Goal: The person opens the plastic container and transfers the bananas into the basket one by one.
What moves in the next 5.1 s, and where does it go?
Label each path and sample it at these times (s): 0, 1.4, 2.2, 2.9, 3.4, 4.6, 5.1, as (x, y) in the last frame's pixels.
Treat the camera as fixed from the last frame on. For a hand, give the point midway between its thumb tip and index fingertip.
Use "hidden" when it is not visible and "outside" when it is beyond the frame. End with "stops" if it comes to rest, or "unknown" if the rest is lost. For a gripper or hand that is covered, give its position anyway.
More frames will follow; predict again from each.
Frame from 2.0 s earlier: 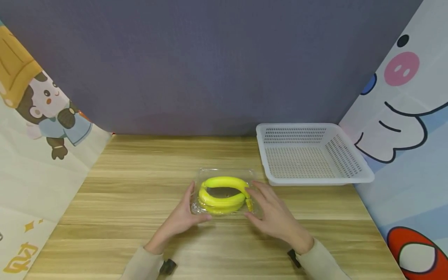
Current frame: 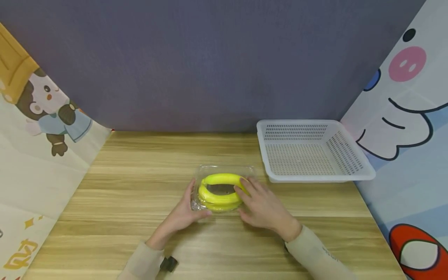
right hand: (239, 200) (242, 198) (245, 197) (246, 193) (245, 191) (248, 180) (249, 177)

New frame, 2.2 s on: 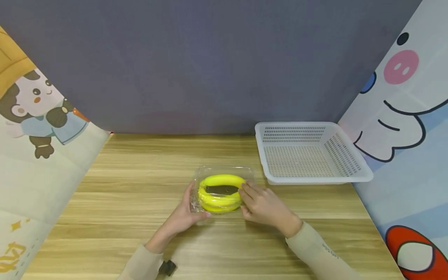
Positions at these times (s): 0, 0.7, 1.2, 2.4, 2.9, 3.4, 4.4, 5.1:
right hand: (244, 199) (245, 194) (244, 193) (247, 182) (247, 178) (249, 174) (253, 166) (255, 160)

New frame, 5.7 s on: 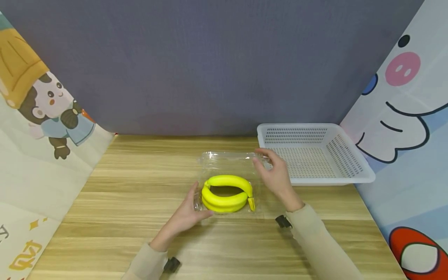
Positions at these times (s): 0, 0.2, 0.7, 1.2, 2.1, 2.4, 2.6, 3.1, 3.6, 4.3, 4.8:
right hand: (257, 155) (258, 154) (260, 152) (267, 152) (264, 157) (261, 160) (259, 162) (254, 166) (251, 169) (244, 171) (238, 174)

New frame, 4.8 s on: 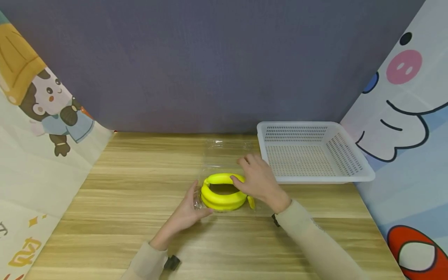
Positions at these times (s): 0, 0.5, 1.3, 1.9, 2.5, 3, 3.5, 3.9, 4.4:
right hand: (238, 172) (234, 174) (231, 179) stops

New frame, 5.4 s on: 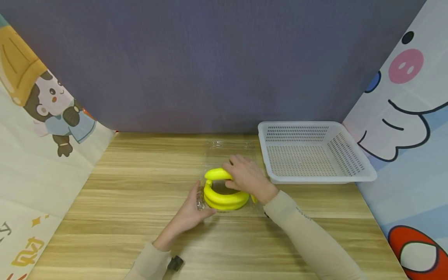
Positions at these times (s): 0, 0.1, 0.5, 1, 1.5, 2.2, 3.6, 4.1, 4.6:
yellow banana: (234, 175) (234, 174) (234, 172) (237, 169) (242, 164) (248, 159) (266, 146) (272, 143) (279, 140)
right hand: (227, 177) (227, 177) (228, 175) (232, 171) (237, 165) (243, 160) (261, 147) (269, 143) (277, 141)

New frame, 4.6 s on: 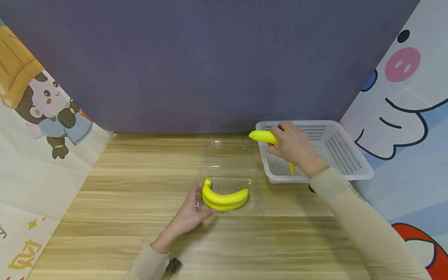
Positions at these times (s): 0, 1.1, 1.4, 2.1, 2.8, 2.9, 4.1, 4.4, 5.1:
yellow banana: (277, 140) (291, 137) (294, 138) (298, 140) (303, 144) (304, 145) (309, 153) stops
right hand: (275, 140) (289, 138) (292, 138) (296, 140) (301, 146) (302, 146) (309, 152) (310, 152) (308, 147)

